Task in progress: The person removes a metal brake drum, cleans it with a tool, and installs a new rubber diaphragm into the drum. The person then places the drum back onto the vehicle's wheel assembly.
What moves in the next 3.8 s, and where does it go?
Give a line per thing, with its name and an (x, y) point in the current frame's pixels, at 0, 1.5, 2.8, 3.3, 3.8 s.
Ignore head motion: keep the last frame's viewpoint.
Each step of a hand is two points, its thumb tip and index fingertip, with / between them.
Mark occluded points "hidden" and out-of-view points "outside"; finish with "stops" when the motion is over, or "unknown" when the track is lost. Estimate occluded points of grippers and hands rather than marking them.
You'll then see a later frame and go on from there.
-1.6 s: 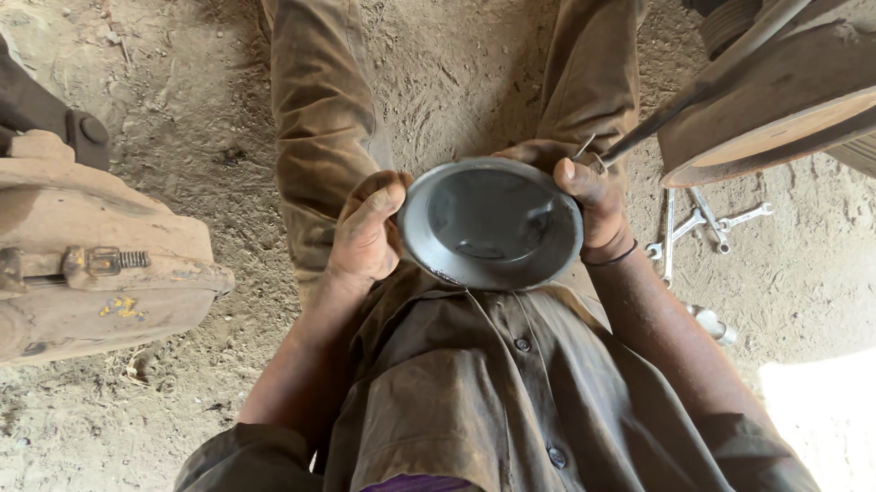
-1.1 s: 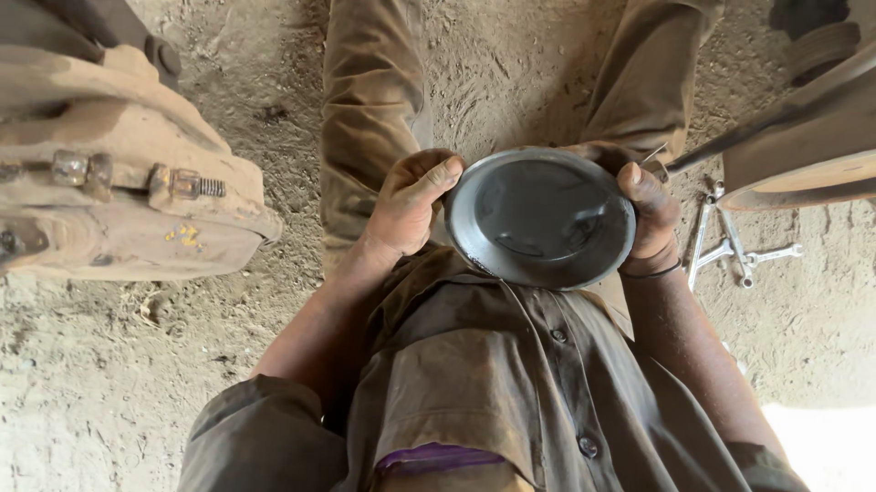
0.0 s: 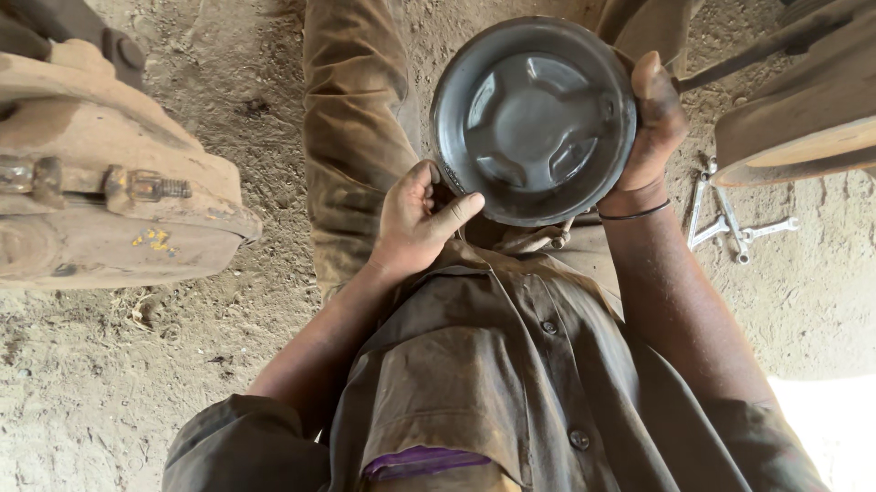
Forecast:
round metal brake chamber cover with hose: (532, 122) (539, 139) outside outside outside
green-handled screwdriver: hidden (681, 58) (747, 346) (872, 323) (844, 256)
left hand: (476, 199)/(467, 183) (448, 98)/(492, 106) outside unknown
right hand: (663, 58)/(583, 65) (666, 61)/(584, 64) (835, 301)/(790, 291) (875, 333)/(827, 313) (840, 256)/(817, 243)

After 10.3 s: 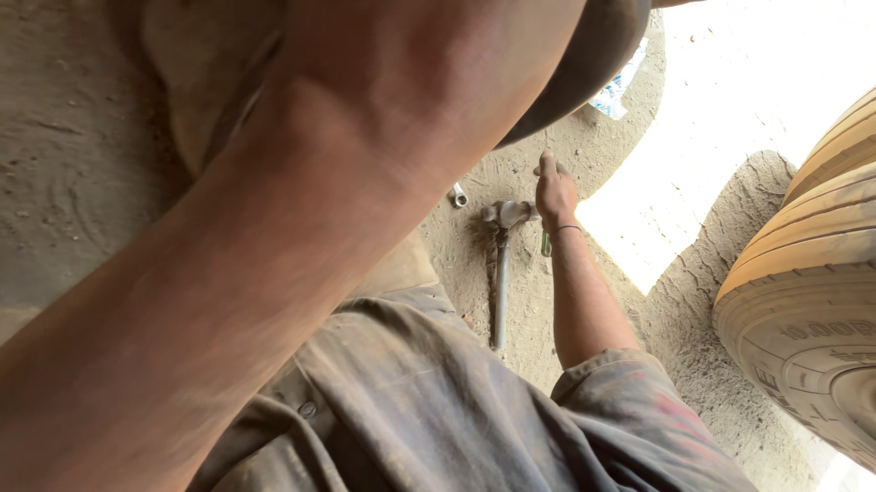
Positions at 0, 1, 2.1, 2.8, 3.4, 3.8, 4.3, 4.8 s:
round metal brake chamber cover with hose: (589, 61) (491, 184) hidden (284, 313) stops
white and blue plastic diaphragm packet: (619, 85) (616, 66) outside outside outside outside hidden outside
left hand: (520, 27)/(479, 65) (434, 80)/(408, 83) (239, 392)/(241, 303) outside outside outside outside outside
right hand: (544, 150)/(538, 172) (635, 86)/(625, 93) (521, 260)/(545, 245) (40, 337)/(40, 325) (25, 258)/(21, 271) (12, 242)/(0, 245) outside outside/(3, 389)

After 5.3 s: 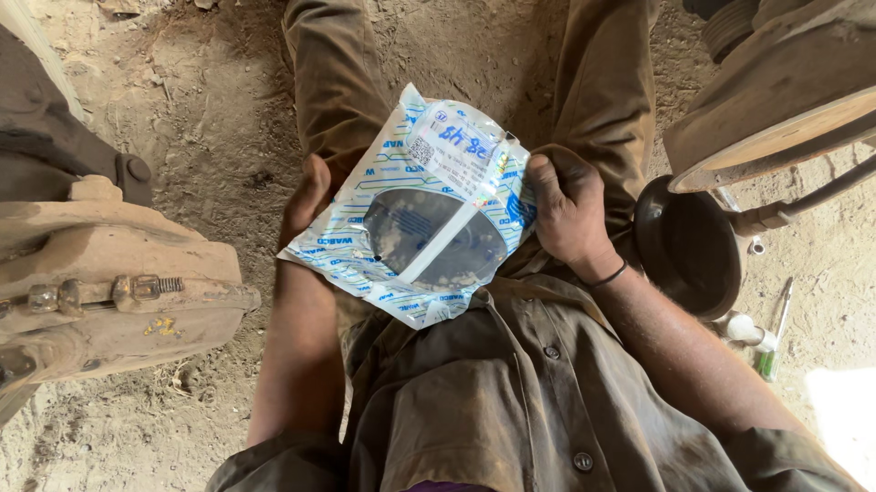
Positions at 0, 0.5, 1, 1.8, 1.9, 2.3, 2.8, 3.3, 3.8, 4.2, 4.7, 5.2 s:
white and blue plastic diaphragm packet: (418, 212) (446, 202) (465, 207) (473, 228) (517, 326) (501, 377) (503, 390) (521, 288) (501, 278) (451, 265) (431, 209) (440, 260)
black rubber diaphragm: (434, 238) (456, 239) (461, 242) hidden hidden hidden hidden (558, 248) (533, 216) (462, 200) (483, 170) (457, 217)
left hand: (321, 174)/(379, 138) (410, 197)/(423, 195) (428, 183)/(437, 192) (402, 223)/(410, 214) (400, 307)/(414, 282) outside (456, 488)/(479, 432) (451, 347)/(468, 238) (492, 261)/(496, 164) (434, 228)/(452, 164) (432, 223)/(433, 200) (427, 185)/(383, 154)
right hand: (534, 157)/(525, 173) (543, 147)/(536, 158) (542, 149)/(536, 161) (544, 171)/(529, 182) (522, 179)/(507, 189) (420, 193)/(416, 195) (465, 177)/(457, 172) (518, 139)/(490, 141) (504, 144)/(487, 144) (491, 205)/(509, 168) (508, 215)/(508, 179) (484, 244)/(481, 217)

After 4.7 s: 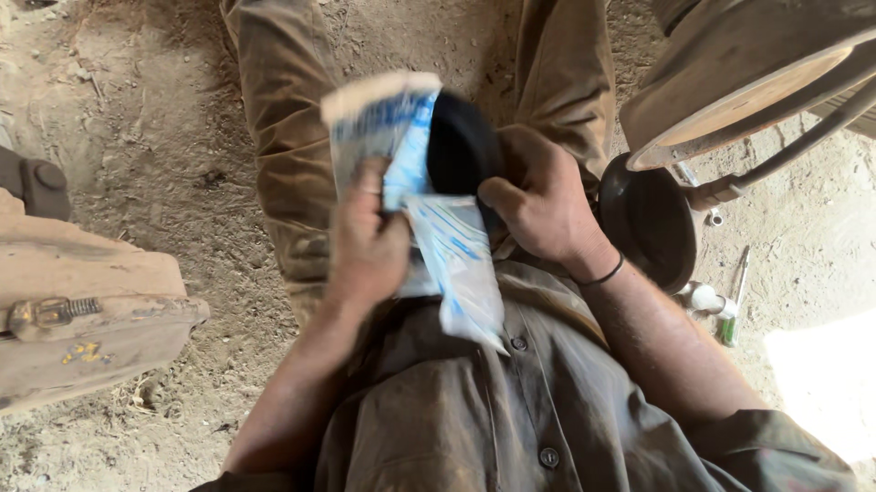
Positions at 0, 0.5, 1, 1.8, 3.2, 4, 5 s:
round metal brake chamber cover with hose: (647, 223) (647, 223) (647, 223) (647, 223) (665, 226) (731, 311) (662, 231)
white and blue plastic diaphragm packet: (404, 191) (417, 247) (424, 252) (363, 239) (273, 134) stops
black rubber diaphragm: (458, 148) (434, 199) (436, 194) (445, 182) (780, 270) (838, 255) (850, 193)
left hand: (408, 207)/(407, 183) (400, 167)/(350, 135) (339, 165)/(341, 186) (264, 147)/(276, 154) (672, 312)/(640, 218) (609, 345)/(624, 347) (533, 291)/(524, 291)
right hand: (488, 194)/(486, 156) (464, 227)/(460, 198) (480, 209)/(495, 191) (508, 202)/(529, 179) (699, 230)/(694, 218) (805, 261)/(798, 247) outside

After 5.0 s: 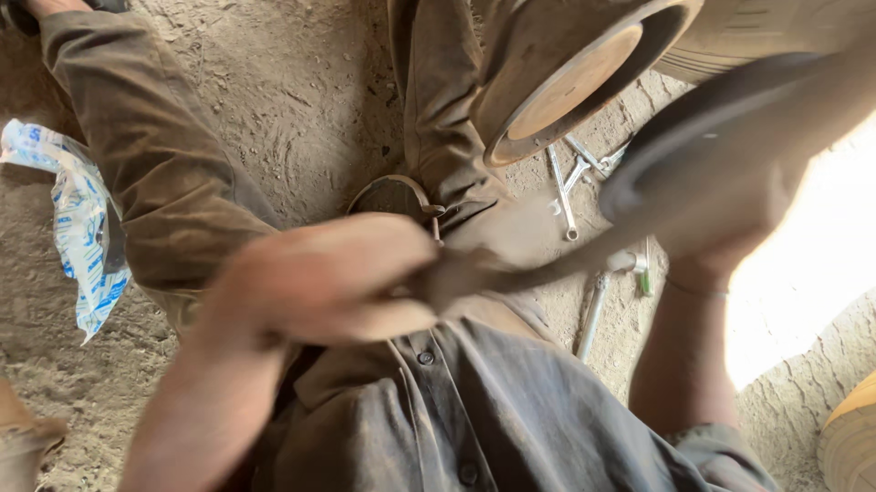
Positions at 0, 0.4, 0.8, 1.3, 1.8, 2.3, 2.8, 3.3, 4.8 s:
round metal brake chamber cover with hose: (486, 253) (261, 240) (298, 182) (298, 172) stops
black rubber diaphragm: (705, 137) (648, 107) (675, 92) (638, 72) (651, 79) (641, 74) (639, 76) (601, 102) (663, 53)
metal clamp ring with bolt: (394, 212) (394, 212) (394, 212) (394, 212) (394, 212) (394, 212) (394, 212) (411, 232) (655, 156)
left hand: (421, 316)/(413, 317) (273, 256)/(276, 262) (289, 203)/(282, 193) (609, 154)/(571, 49) (621, 57)/outside (610, 55)/outside (609, 57)/outside (406, 163)/(401, 157) (658, 118)/(609, 124)
right hand: (740, 145)/(728, 120) (686, 124)/(674, 89) (621, 179)/(639, 194) (543, 129)/(573, 139) (677, 110)/(689, 59) (664, 121)/(628, 64) (698, 121)/(723, 39) (689, 118)/(718, 30) (685, 89)/(684, 40)

